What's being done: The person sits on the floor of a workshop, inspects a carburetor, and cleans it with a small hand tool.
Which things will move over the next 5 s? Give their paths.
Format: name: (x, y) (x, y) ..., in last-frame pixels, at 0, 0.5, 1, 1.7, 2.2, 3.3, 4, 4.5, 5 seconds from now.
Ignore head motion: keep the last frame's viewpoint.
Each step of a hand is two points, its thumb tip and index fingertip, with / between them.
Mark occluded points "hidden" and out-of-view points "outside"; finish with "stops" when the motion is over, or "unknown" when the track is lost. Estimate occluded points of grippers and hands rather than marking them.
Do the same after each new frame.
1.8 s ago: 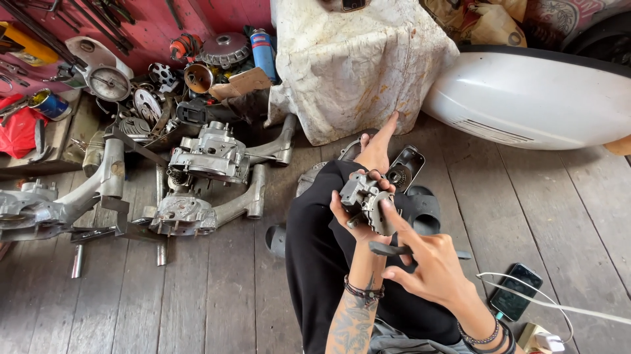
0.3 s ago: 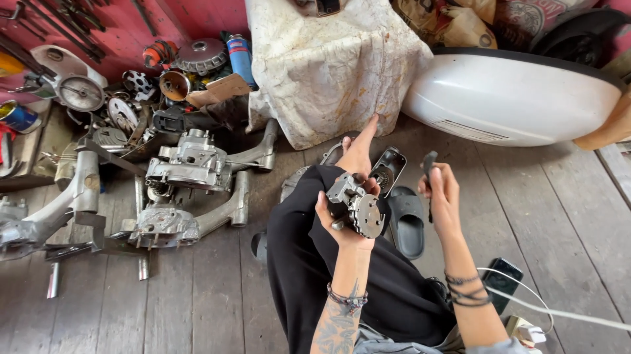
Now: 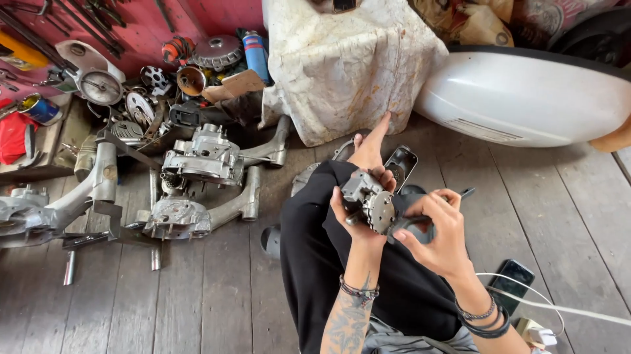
gray metal carburetor part with toothed disc: (369, 202) (368, 206) (365, 201) (359, 200) (359, 203) (358, 202) (344, 195) (357, 202) (363, 203)
small dark cleaning brush: (429, 212) (416, 202) (417, 198) (412, 204) (417, 198) (415, 188) (409, 175) (413, 194) (414, 190)
left hand: (334, 189)/(365, 171) (337, 194)/(368, 174) (337, 187)/(364, 167) (332, 183)/(359, 163) (329, 189)/(358, 168) (326, 184)/(355, 163) (314, 183)/(342, 162) (325, 188)/(357, 174) (336, 184)/(369, 173)
right hand: (393, 235)/(408, 219) (377, 235)/(404, 212) (373, 227)/(403, 208) (367, 247)/(396, 219) (371, 242)/(400, 213) (368, 229)/(399, 203) (361, 222)/(391, 195) (365, 241)/(394, 213) (364, 233)/(393, 203)

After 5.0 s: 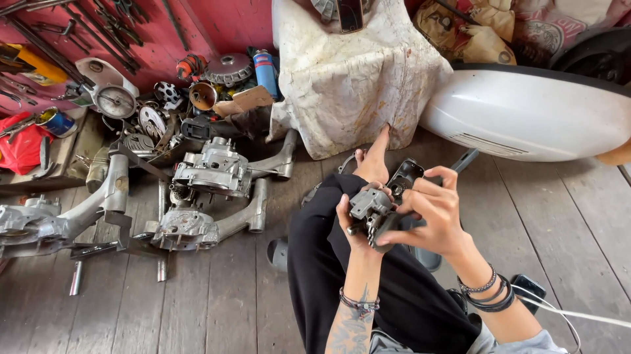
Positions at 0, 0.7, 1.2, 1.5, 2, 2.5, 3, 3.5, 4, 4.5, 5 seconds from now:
small dark cleaning brush: (424, 198) (427, 194) (433, 191) (426, 205) (436, 207) (424, 215) (434, 213) (436, 212) (427, 264) (422, 255) (416, 259)
left hand: (346, 193)/(378, 182) (342, 195)/(372, 182) (340, 199)/(370, 188) (334, 206)/(366, 194) (344, 206)/(373, 198) (340, 190)/(367, 183) (336, 190)/(362, 183) (336, 194)/(363, 186) (346, 197)/(366, 188) (349, 204)/(371, 194) (346, 202)/(368, 193)
right hand: (375, 239)/(404, 211) (382, 225)/(411, 203) (389, 214)/(413, 198) (387, 224)/(412, 210) (406, 224)/(424, 211) (385, 240)/(407, 226) (396, 240)/(419, 223) (400, 236)/(423, 218) (427, 252)/(431, 230) (410, 247)/(405, 224) (408, 256)/(402, 234)

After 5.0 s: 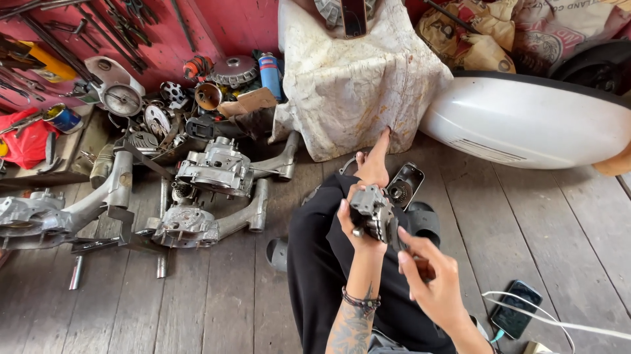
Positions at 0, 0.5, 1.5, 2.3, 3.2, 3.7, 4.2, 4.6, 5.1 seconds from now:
small dark cleaning brush: (411, 258) (416, 262) (423, 253) (418, 256) (406, 254) (419, 248) (425, 243) (420, 249) (416, 237)
left hand: (344, 201)/(366, 193) (346, 208)/(369, 196) (352, 211)/(370, 195) (341, 192)/(363, 184) (346, 176)/(370, 171) (348, 174)/(369, 167) (344, 176)/(371, 176) (343, 180)/(373, 180) (347, 183)/(379, 182)
right hand: (403, 254)/(398, 232) (405, 252)/(399, 231) (407, 235)/(399, 216) (398, 242)/(392, 222) (388, 243)/(378, 228) (405, 240)/(386, 231) (409, 236)/(392, 238) (404, 231)/(387, 229) (401, 229)/(382, 231)

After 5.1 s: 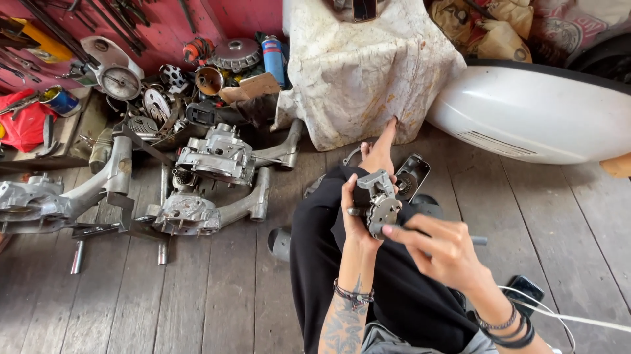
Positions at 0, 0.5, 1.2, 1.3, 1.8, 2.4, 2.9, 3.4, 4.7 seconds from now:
small dark cleaning brush: (427, 235) (439, 192) (436, 201) (434, 202) (442, 203) (446, 208) (439, 225) (442, 237) (431, 234)
left hand: (355, 175)/(388, 175) (358, 178)/(380, 177) (352, 184)/(374, 181) (352, 184)/(374, 181) (348, 185)/(369, 184) (347, 184)/(371, 181) (346, 181)/(368, 175) (360, 180)/(383, 162) (390, 200)/(372, 194)
right hand: (411, 226)/(391, 228) (417, 202)/(408, 210) (413, 205)/(406, 205) (411, 207)/(405, 207) (419, 204)/(412, 204) (426, 207)/(420, 206) (419, 216)/(413, 211) (442, 235)/(429, 224) (414, 219)/(424, 239)

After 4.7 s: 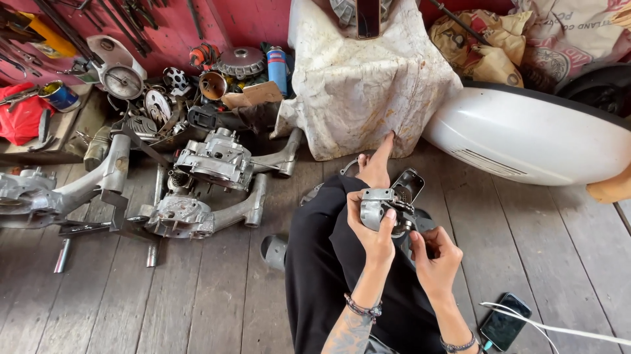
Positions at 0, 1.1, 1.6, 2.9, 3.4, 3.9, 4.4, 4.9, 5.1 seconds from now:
gray metal carburetor part with toothed disc: (385, 210) (391, 220) (390, 226) (388, 208) stops
small dark cleaning brush: (429, 246) (417, 195) (413, 192) (416, 187) (435, 231) (436, 237) (436, 234) (422, 225) (429, 232)
left hand: (392, 209)/(374, 203) (389, 211)/(381, 200) (379, 212)/(387, 183) (372, 191)/(374, 174) (385, 201)/(367, 185) (389, 205)/(366, 189) (394, 207)/(373, 192) (392, 203)/(369, 190) (387, 203)/(368, 190)
right hand: (413, 231)/(422, 250) (397, 207)/(388, 196) (400, 202)/(393, 188) (404, 198)/(386, 186) (434, 233)/(425, 245) (428, 233)/(424, 246) (428, 232)/(427, 246) (420, 225)/(420, 233) (424, 230)/(424, 241)

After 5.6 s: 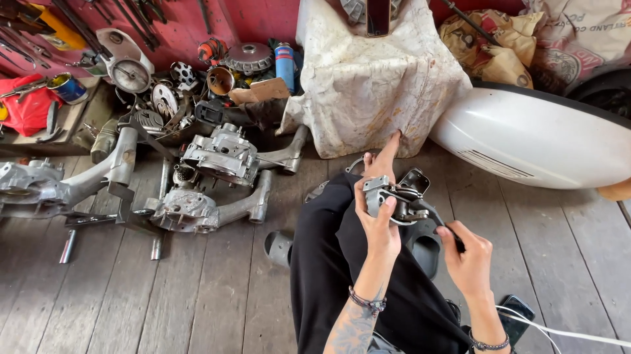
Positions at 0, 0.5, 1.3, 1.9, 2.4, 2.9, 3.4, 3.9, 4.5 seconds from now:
gray metal carburetor part with toothed disc: (391, 200) (390, 202) (379, 231) (383, 221) (393, 224) (384, 219) (383, 219) (379, 232) (396, 237)
small dark cleaning brush: (444, 225) (431, 219) (429, 255) (424, 245) (426, 242) (424, 260) (446, 257) (434, 292) (425, 296)
left hand: (391, 197)/(374, 184) (388, 199)/(373, 184) (355, 213)/(374, 197) (364, 198)/(378, 187) (378, 199)/(396, 189) (367, 191)/(381, 183) (365, 190)/(382, 184) (357, 208)/(373, 199) (377, 223)/(391, 211)
right hand: (445, 227)/(443, 234) (428, 223)/(430, 223) (428, 259)/(428, 254) (422, 250)/(422, 246) (425, 247)/(426, 245) (423, 259)/(424, 257) (445, 261)/(443, 260) (438, 290)/(426, 289) (427, 287)/(414, 294)

